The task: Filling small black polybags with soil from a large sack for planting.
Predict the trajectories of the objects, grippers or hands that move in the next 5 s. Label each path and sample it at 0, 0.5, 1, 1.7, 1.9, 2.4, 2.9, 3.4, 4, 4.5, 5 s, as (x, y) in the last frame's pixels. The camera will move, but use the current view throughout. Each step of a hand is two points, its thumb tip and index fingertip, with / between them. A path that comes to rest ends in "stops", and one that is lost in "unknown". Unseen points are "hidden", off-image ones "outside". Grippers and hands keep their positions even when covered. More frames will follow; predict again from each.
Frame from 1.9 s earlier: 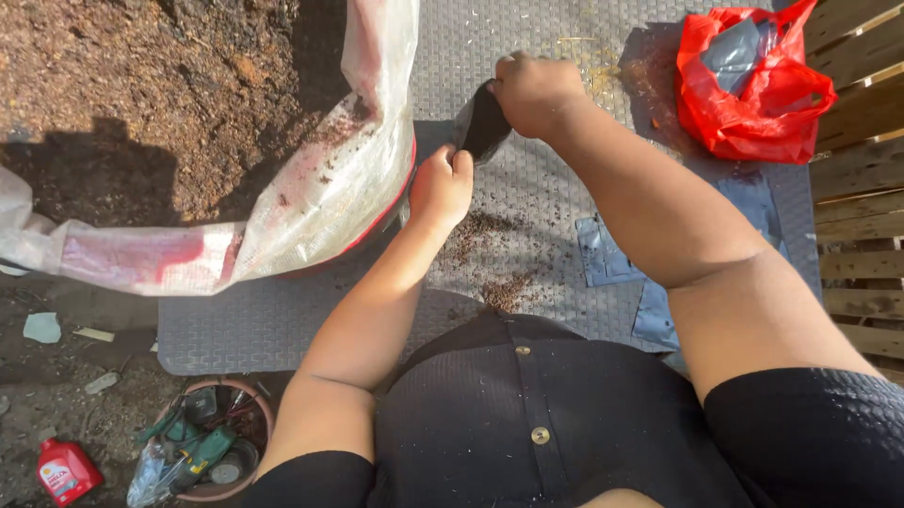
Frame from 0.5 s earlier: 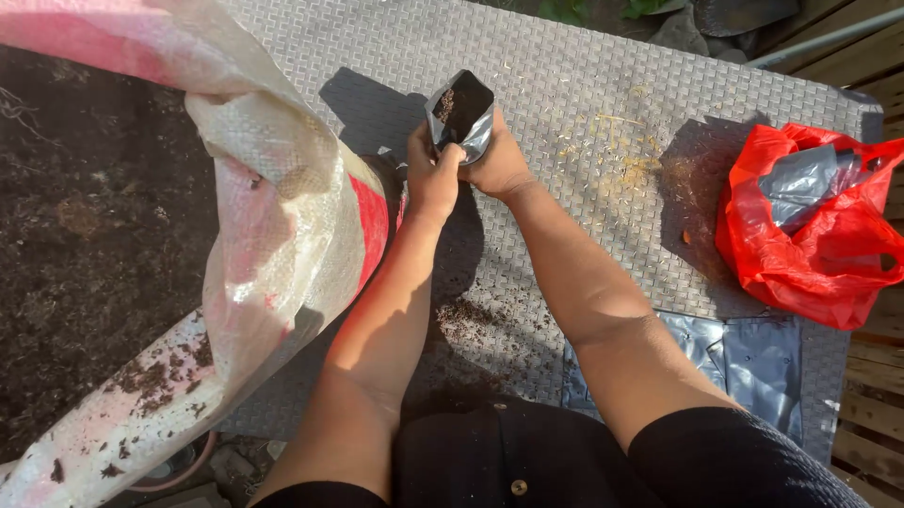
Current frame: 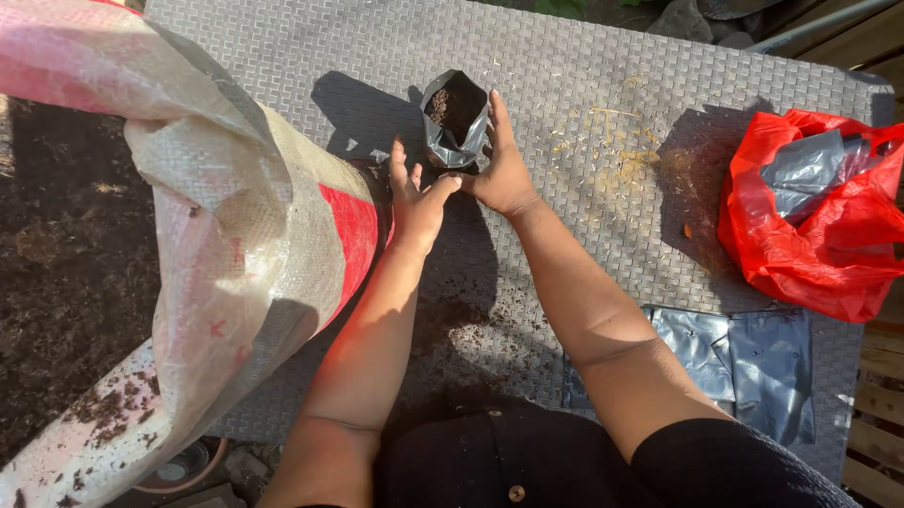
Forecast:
small black polybag: (770, 370) (770, 370) (770, 370) (851, 355) (865, 335) (539, 413) (493, 383) (479, 390) (451, 386) (433, 388) (422, 370)
left hand: (452, 182)/(399, 140) (422, 355)/(410, 314) (482, 351)/(475, 309) (425, 323)/(420, 300) (452, 321)/(449, 300) (525, 389)/(512, 361) (472, 342)/(477, 332) (474, 348)/(467, 346) (440, 371)/(420, 355) (414, 364)/(430, 335) (407, 352)/(424, 343)
right hand: (443, 181)/(497, 90) (637, 308)/(654, 299) (694, 360)/(706, 353) (783, 384)/(804, 378) (802, 344)/(798, 348) (537, 329)/(533, 342) (511, 339)/(502, 342) (486, 373)/(492, 366) (490, 347)/(504, 333) (443, 416)/(446, 374) (81, 239)/outside

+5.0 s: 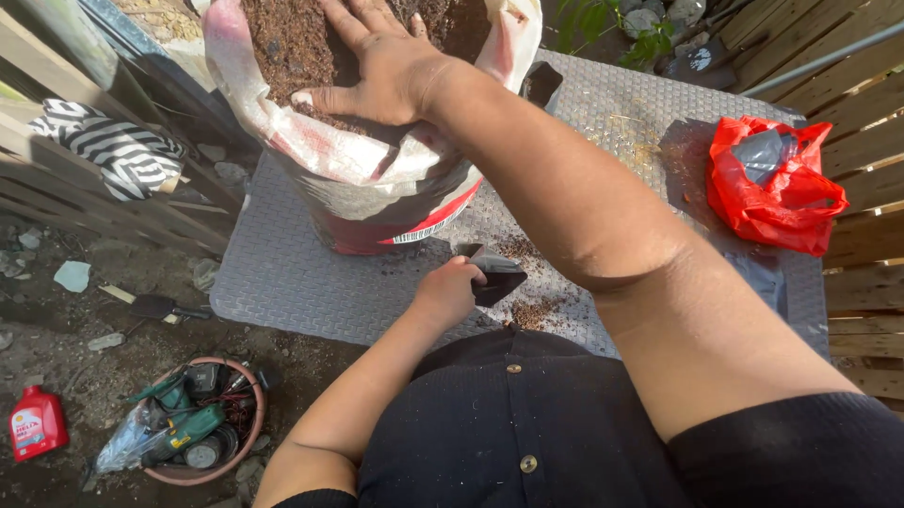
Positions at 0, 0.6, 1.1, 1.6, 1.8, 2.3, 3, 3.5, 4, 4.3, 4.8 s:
small black polybag: (493, 277) (495, 281) (511, 275) (519, 269) (521, 259) (536, 248) (534, 246) (534, 237) (532, 257) (500, 270) (524, 262)
left hand: (468, 286)/(481, 282) (474, 276)/(483, 275) (490, 277)/(499, 252) (524, 283)/(522, 250) (520, 270)/(522, 235) (528, 255)/(540, 215) (518, 236)/(533, 201) (524, 239)/(533, 196) (508, 251)/(508, 206) (489, 254)/(484, 219) (487, 252)/(497, 257)
right hand: (325, 107)/outside (384, 130)/(360, 65) (554, 119)/(535, 118) (534, 243)/(541, 229) (536, 238)/(544, 226) (547, 229)/(553, 218) (552, 220)/(537, 226) (545, 215)/(526, 224) (572, 216)/(565, 205) (514, 281)/(524, 262) (557, 254)/(535, 254)

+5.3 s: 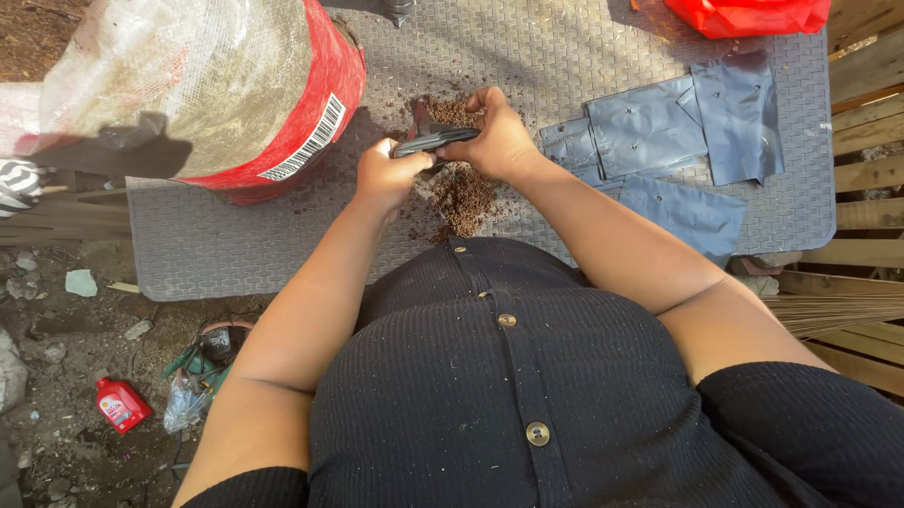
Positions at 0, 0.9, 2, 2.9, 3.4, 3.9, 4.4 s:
small black polybag: (432, 140) (439, 164) (397, 168) (400, 159) (402, 166) (400, 167) (421, 167)
left hand: (423, 155)/(408, 155) (409, 159)/(392, 147) (387, 199)/(390, 175) (394, 192)/(388, 155) (413, 182)/(389, 137) (408, 169)/(396, 140) (407, 181)/(403, 145)
right hand: (441, 154)/(470, 108) (464, 145)/(471, 110) (44, 58)/outside unknown

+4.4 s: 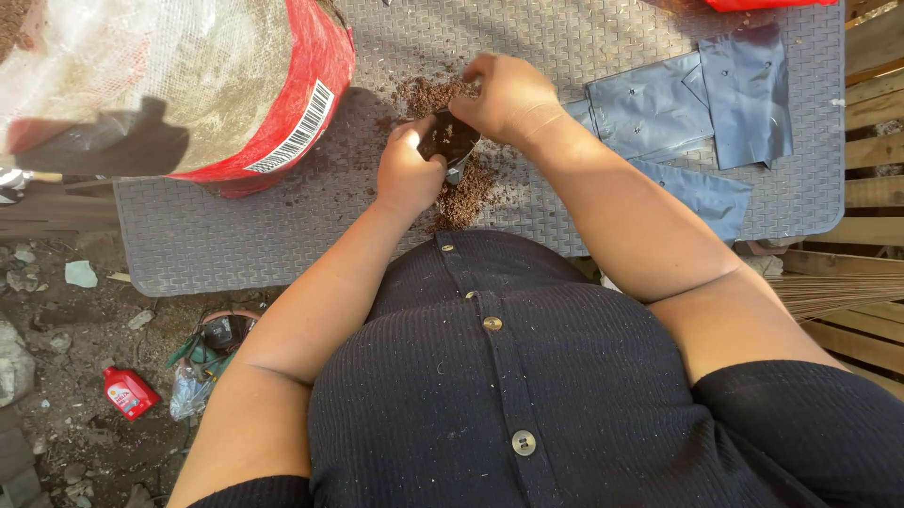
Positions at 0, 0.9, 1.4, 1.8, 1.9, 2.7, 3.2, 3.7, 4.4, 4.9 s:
small black polybag: (449, 141) (389, 154) (356, 160) (393, 156) (404, 149) (448, 136) (437, 143) stops
left hand: (434, 155)/(431, 119) (378, 183)/(370, 147) (349, 191)/(338, 152) (384, 183)/(372, 144) (399, 177)/(386, 138) (450, 168)/(432, 126) (431, 168)/(424, 140) (442, 172)/(428, 146) stops
right hand: (452, 112)/(468, 104) (441, 212)/(488, 132) (414, 143)/(413, 118) (472, 193)/(461, 173) (479, 176)/(472, 158) (463, 113)/(471, 107) (434, 73)/(460, 63) unknown

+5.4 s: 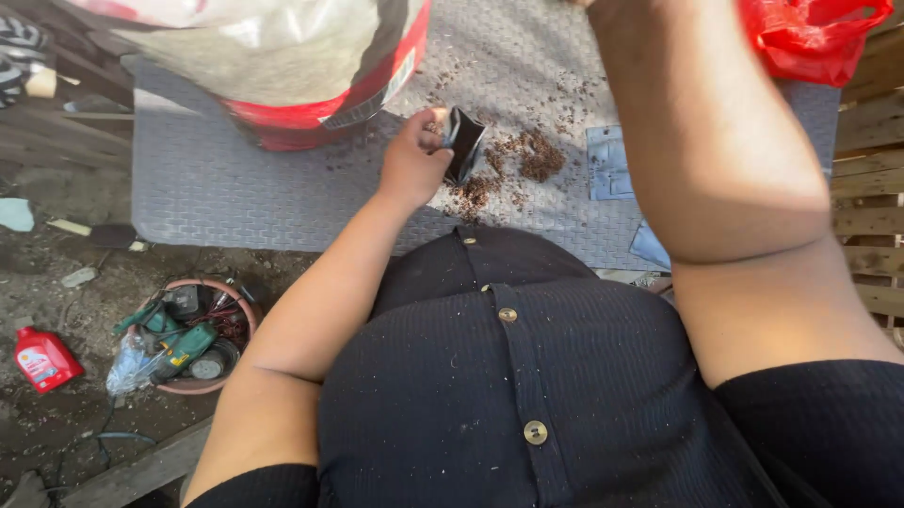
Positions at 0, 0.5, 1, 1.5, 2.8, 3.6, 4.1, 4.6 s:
small black polybag: (462, 145) (454, 152) (442, 152) (452, 157) (462, 174) (484, 166) (483, 169) (458, 152)
left hand: (454, 161)/(457, 132) (442, 142)/(427, 123) (436, 145)/(408, 120) (431, 145)/(413, 118) (442, 175)/(426, 138) (451, 184)/(454, 144) (451, 183)/(468, 156) (441, 155)/(444, 134)

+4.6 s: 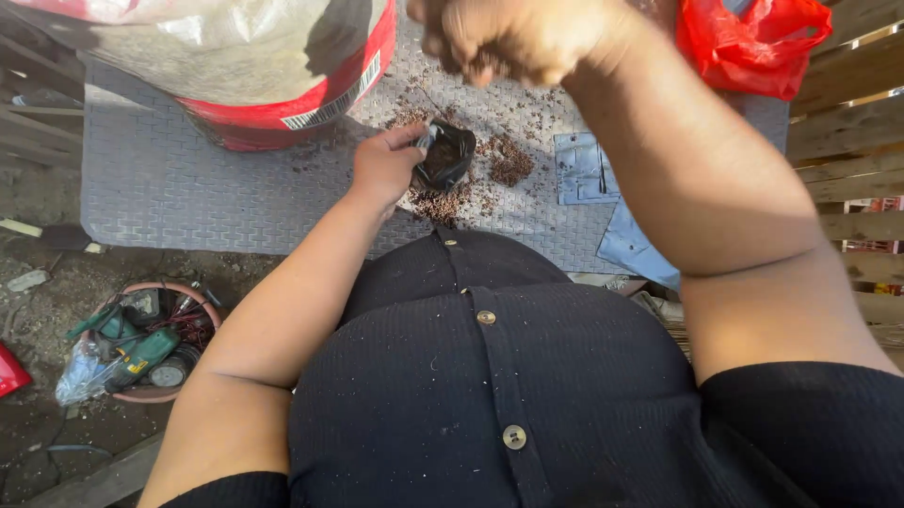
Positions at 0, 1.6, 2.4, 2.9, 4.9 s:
small black polybag: (445, 155) (426, 141) (432, 155) (428, 155) (435, 147)
left hand: (428, 158)/(431, 138) (408, 158)/(394, 112) (420, 170)/(406, 130) (417, 177)/(410, 134) (420, 160)/(413, 115)
right hand: (459, 69)/(455, 38) outside outside outside unknown

